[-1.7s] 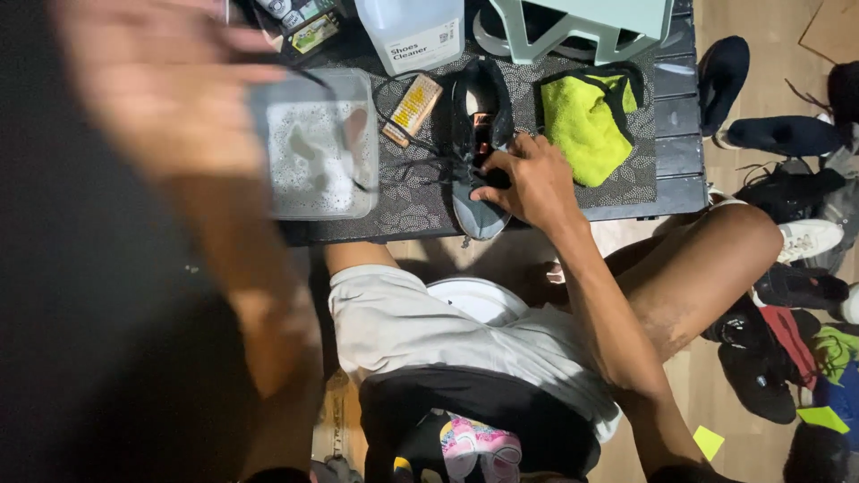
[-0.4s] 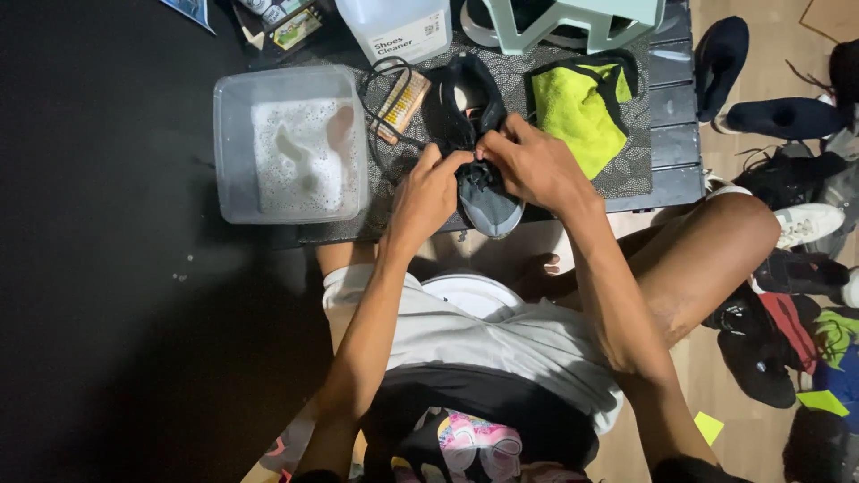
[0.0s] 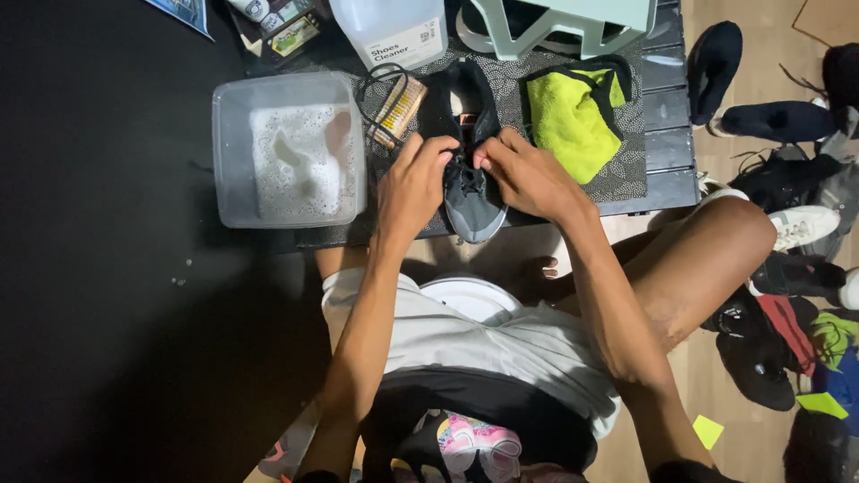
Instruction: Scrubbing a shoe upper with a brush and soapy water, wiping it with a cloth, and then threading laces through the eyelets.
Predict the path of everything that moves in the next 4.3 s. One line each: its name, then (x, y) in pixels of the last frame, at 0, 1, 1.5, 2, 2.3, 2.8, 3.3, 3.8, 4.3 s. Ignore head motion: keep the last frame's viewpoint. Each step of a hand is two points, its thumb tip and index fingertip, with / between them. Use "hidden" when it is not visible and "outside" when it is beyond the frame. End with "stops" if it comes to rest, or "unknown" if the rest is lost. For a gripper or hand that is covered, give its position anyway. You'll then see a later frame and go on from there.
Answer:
black shoelace: (454, 168) (431, 185) (433, 192) (441, 227) (447, 230) (434, 221) (462, 170) (471, 162) (475, 169)
left hand: (440, 155)/(454, 145) (438, 197)/(434, 191) (427, 188)/(432, 191) (428, 254)/(436, 249) (285, 323)/(281, 330) (170, 295)/(234, 280) (445, 163)/(461, 139) (465, 164)/(472, 155) (464, 168)/(471, 162)
right hand: (480, 165)/(484, 163) (482, 167)/(490, 144) (449, 212)/(456, 204) (451, 274)/(457, 260) (480, 238)/(490, 240) (465, 243)/(449, 228) (475, 162)/(495, 173) (492, 171)/(495, 170) (500, 170)/(496, 177)

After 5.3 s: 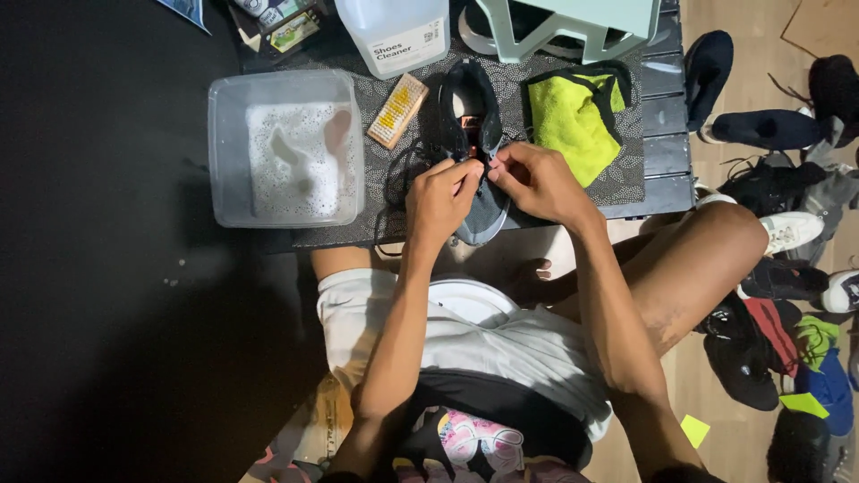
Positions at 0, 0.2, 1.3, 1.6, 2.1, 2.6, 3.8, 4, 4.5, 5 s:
black shoelace: (481, 169) (482, 168) (489, 168) (495, 162) (535, 152) (492, 163) (540, 131) (529, 135) stops
left hand: (479, 171)/(484, 168) (480, 170)/(481, 164) (494, 180)/(480, 164) (483, 169)/(477, 168) (478, 172)/(477, 167) (477, 175)/(475, 173) (462, 201)/(464, 175) (463, 206)/(465, 175) (453, 203)/(454, 168) (449, 198)/(460, 179)
right hand: (494, 173)/(495, 170) (495, 172)/(497, 168) (501, 171)/(500, 165) (509, 162)/(507, 155) (742, 96)/(740, 97) (492, 174)/(497, 165) (562, 125)/(573, 88) (490, 181)/(477, 152) (492, 182)/(492, 166) (489, 192)/(475, 179)

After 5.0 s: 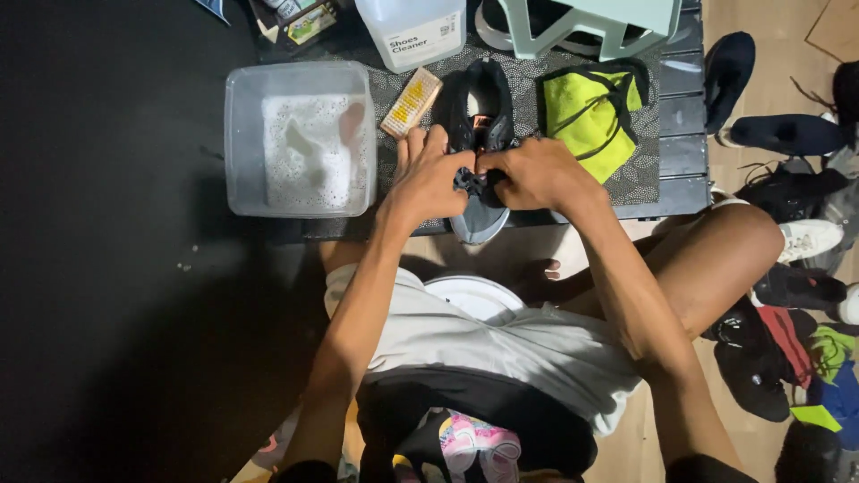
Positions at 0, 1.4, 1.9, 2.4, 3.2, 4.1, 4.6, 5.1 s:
black shoelace: (534, 134) (484, 157) (472, 160) (471, 161) stops
left hand: (459, 194)/(471, 175) (466, 164)/(455, 160) (456, 165)/(456, 158) (459, 166)/(459, 159) (459, 163)/(458, 157) (455, 160)/(455, 155) (458, 167)/(461, 162) (456, 157)/(457, 158)
right hand: (500, 188)/(486, 175) (493, 163)/(490, 153) (476, 167)/(474, 158) (475, 170)/(475, 164) (467, 168)/(467, 160) (467, 165)/(472, 162) (466, 166)/(472, 160) (468, 172)/(469, 160)

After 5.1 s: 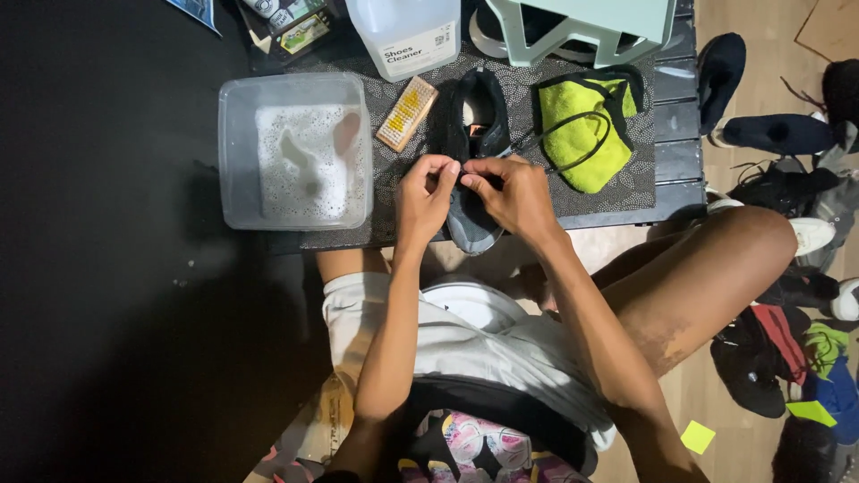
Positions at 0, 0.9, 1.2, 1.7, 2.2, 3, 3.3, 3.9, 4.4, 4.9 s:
black shoelace: (462, 169) (457, 168) (449, 168) (420, 166) (389, 160) (466, 183) (466, 183) (456, 176) stops
left hand: (453, 165)/(454, 165) (452, 166)/(454, 164) (441, 160)/(443, 161) (329, 149)/(331, 152) outside (443, 154)/(471, 135) (439, 133)/(447, 142) (447, 177)/(445, 148) (428, 150)/(430, 143) (456, 184)/(461, 170)
right hand: (465, 180)/(466, 167) (462, 184)/(461, 157) (455, 176)/(460, 164) (461, 170)/(462, 168) (456, 174)/(458, 157) (506, 154)/(491, 131) (523, 143)/(504, 126) (480, 174)/(474, 145) (480, 166)/(486, 150) (486, 172)/(483, 145)

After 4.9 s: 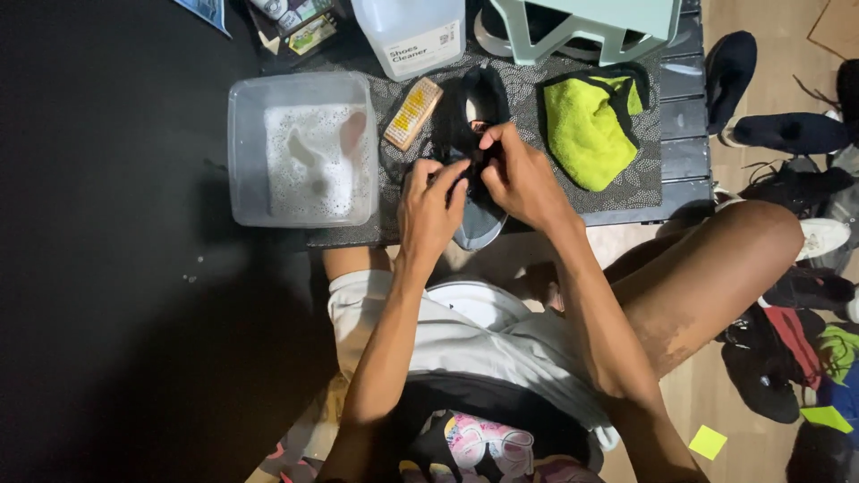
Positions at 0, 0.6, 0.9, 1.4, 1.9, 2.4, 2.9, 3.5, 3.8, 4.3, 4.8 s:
black shoelace: (454, 172) (416, 202) (391, 219) (384, 216) (425, 205) (469, 181) (483, 174) (486, 177) stops
left hand: (459, 181)/(464, 168) (288, 271)/(296, 263) (135, 323)/(196, 329) (248, 263)/(243, 236) (354, 253)/(306, 172) (457, 175)/(482, 150) (473, 180)/(475, 163) (480, 165)/(487, 157) (479, 166)/(483, 161) (481, 167)/(484, 166) (491, 176)/(489, 164)
right hand: (488, 169)/(485, 143) (500, 162)/(494, 137) (501, 166)/(494, 142) (531, 160)/(493, 141) (493, 161)/(499, 141) (501, 164)/(505, 134) (500, 169)/(506, 138) (501, 164)/(504, 139) (501, 163)/(504, 140) (500, 161)/(492, 135) (501, 166)/(495, 131)

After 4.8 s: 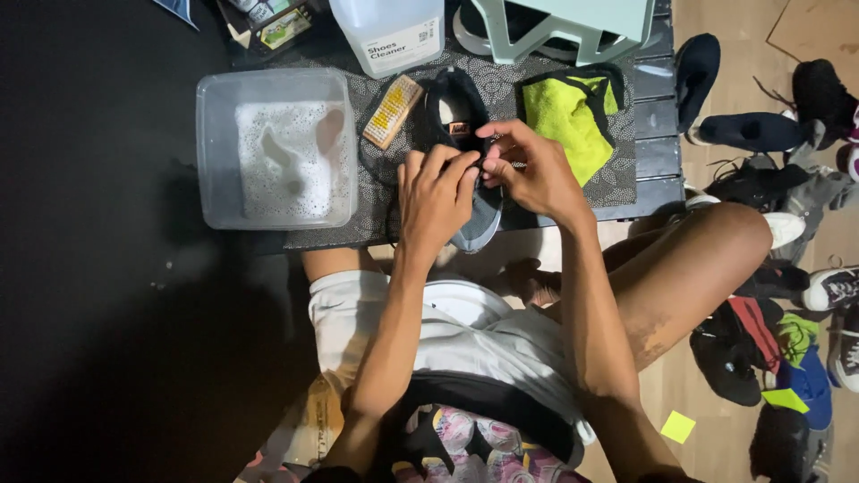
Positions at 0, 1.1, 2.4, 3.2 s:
black shoelace: (476, 177) (479, 171) (479, 180) (509, 161)
left hand: (476, 173)/(474, 161) (466, 167)/(466, 168) (478, 155)/(468, 157) (492, 171)/(466, 159)
right hand: (486, 163)/(480, 128) (497, 163)/(496, 132) (488, 185)/(490, 182) (622, 119)/(621, 110)

